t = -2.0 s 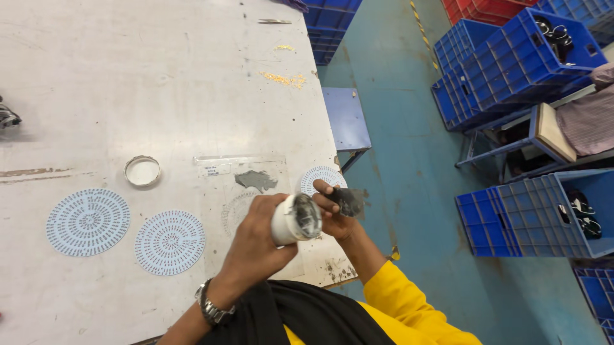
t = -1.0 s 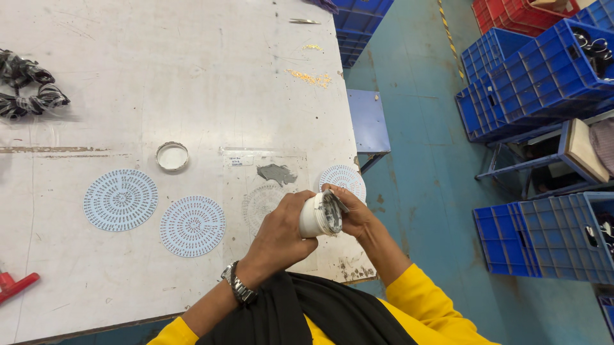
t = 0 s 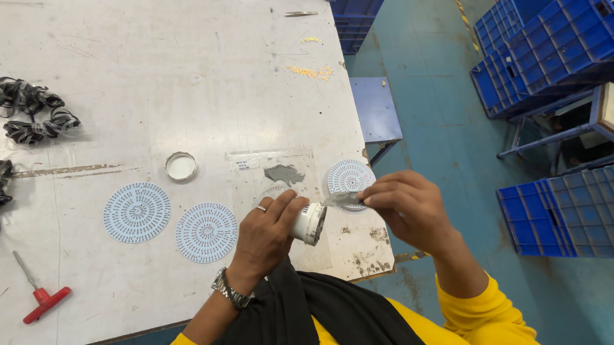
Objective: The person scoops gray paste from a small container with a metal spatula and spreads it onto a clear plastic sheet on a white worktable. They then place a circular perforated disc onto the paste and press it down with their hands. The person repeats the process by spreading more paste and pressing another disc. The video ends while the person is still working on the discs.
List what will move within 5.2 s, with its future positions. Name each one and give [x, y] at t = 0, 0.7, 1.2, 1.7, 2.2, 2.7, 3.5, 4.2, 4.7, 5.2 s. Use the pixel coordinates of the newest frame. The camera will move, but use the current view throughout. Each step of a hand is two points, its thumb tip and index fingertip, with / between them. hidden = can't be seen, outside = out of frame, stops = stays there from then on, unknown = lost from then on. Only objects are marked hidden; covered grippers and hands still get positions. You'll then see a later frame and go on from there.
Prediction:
small white paste jar: [306, 222] [312, 185] [290, 189] [253, 199] [210, 187] [218, 197] [207, 200] [153, 180] [182, 132] [221, 150]
white jar lid: [180, 167] [180, 167] [180, 167] [180, 167] [180, 167] [180, 167] [180, 167] [188, 115] [200, 113] [237, 141]
flat metal spatula: [345, 199] [347, 178] [341, 162] [309, 149] [296, 129] [313, 125] [328, 121] stops
left hand: [294, 224]/[302, 199] [302, 196]/[305, 167] [289, 205]/[281, 179] [259, 213]/[240, 190] [231, 200]/[202, 180] [236, 208]/[209, 189] [225, 209]/[197, 190] [182, 188]/[141, 173] [222, 147]/[187, 114] [228, 169]/[216, 125]
right hand: [365, 203]/[372, 202] [361, 187]/[366, 187] [349, 163]/[347, 158] [314, 147]/[309, 147] [310, 127]/[303, 118] [325, 123]/[323, 118] [343, 111]/[325, 106] [198, 129]/[168, 103] [219, 142]/[225, 114] [256, 170]/[224, 139]

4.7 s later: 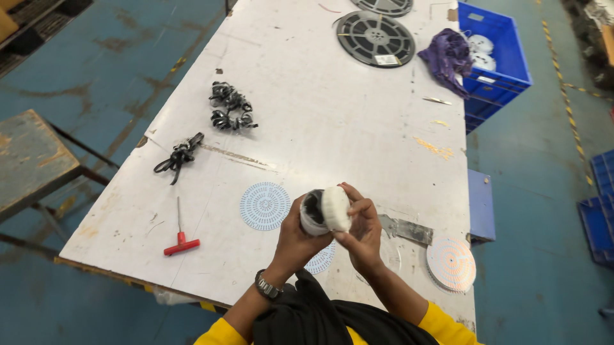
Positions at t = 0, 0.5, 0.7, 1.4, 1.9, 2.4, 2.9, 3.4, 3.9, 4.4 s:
small white paste jar: [314, 214] [336, 238] [348, 247] [380, 272] [385, 261] [378, 266] [394, 188] [400, 181] stops
white jar lid: [337, 209] [351, 227] [361, 234] [393, 267] [389, 251] [391, 270] [407, 187] [406, 173] stops
round white patterned disc: [318, 254] [318, 254] [318, 254] [318, 254] [318, 254] [318, 254] [318, 254] [318, 254] [318, 254] [307, 244]
left hand: [334, 233]/[318, 197] [329, 251]/[338, 215] [339, 255]/[348, 223] [368, 292]/[388, 259] [367, 260]/[379, 238] [366, 282]/[377, 255] [382, 205]/[388, 164] [326, 243]/[324, 230] [294, 257]/[284, 251] [283, 268]/[279, 259]
right hand: [338, 232]/[349, 211] [355, 265]/[344, 233] [365, 273]/[355, 243] [400, 299]/[387, 289] [392, 250]/[387, 241] [390, 288]/[386, 259] [396, 199]/[408, 177] [441, 208]/[452, 186] [422, 301]/[427, 280] [320, 220]/[322, 201]

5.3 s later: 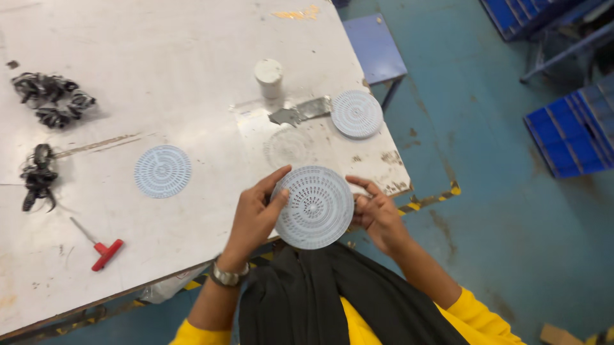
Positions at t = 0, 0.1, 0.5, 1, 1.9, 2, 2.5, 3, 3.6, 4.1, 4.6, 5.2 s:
round white patterned disc: [312, 207] [317, 215] [325, 216] [396, 185] [386, 195] [372, 192] [315, 162] [313, 164] [303, 164] [310, 165] stops
clear plastic stencil sheet: [290, 150] [290, 150] [290, 150] [290, 150] [292, 149] [292, 147] [291, 131] [289, 126] [295, 149] stops
left hand: [287, 192]/[288, 169] [299, 191]/[304, 169] [294, 181]/[297, 167] [289, 227]/[292, 205] [297, 189]/[293, 193] [296, 180]/[292, 188] [284, 151]/[284, 151] [287, 146]/[289, 145] [308, 205]/[307, 192] [309, 213]/[306, 194] stops
right hand: [363, 201]/[350, 180] [366, 207]/[356, 184] [367, 226]/[357, 202] [423, 203]/[422, 191] [413, 204]/[410, 192] [399, 202]/[399, 187] [335, 177]/[340, 150] [337, 176]/[339, 147] [335, 175]/[334, 154] [332, 179]/[332, 146] [329, 178]/[326, 148] [330, 178]/[331, 153]

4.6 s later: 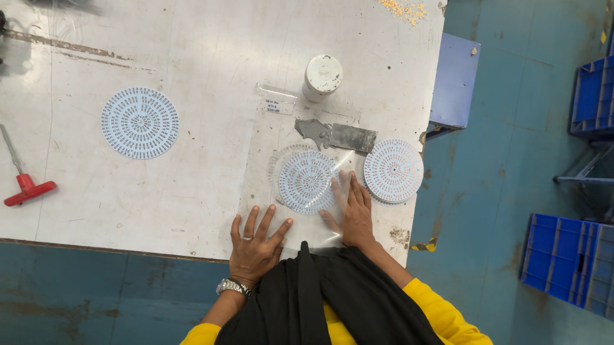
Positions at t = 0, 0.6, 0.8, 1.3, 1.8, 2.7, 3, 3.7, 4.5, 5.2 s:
round white patterned disc: [309, 181] [309, 181] [310, 181] [309, 179] [306, 180] [307, 180] [307, 178] [302, 175] [299, 173] [297, 174]

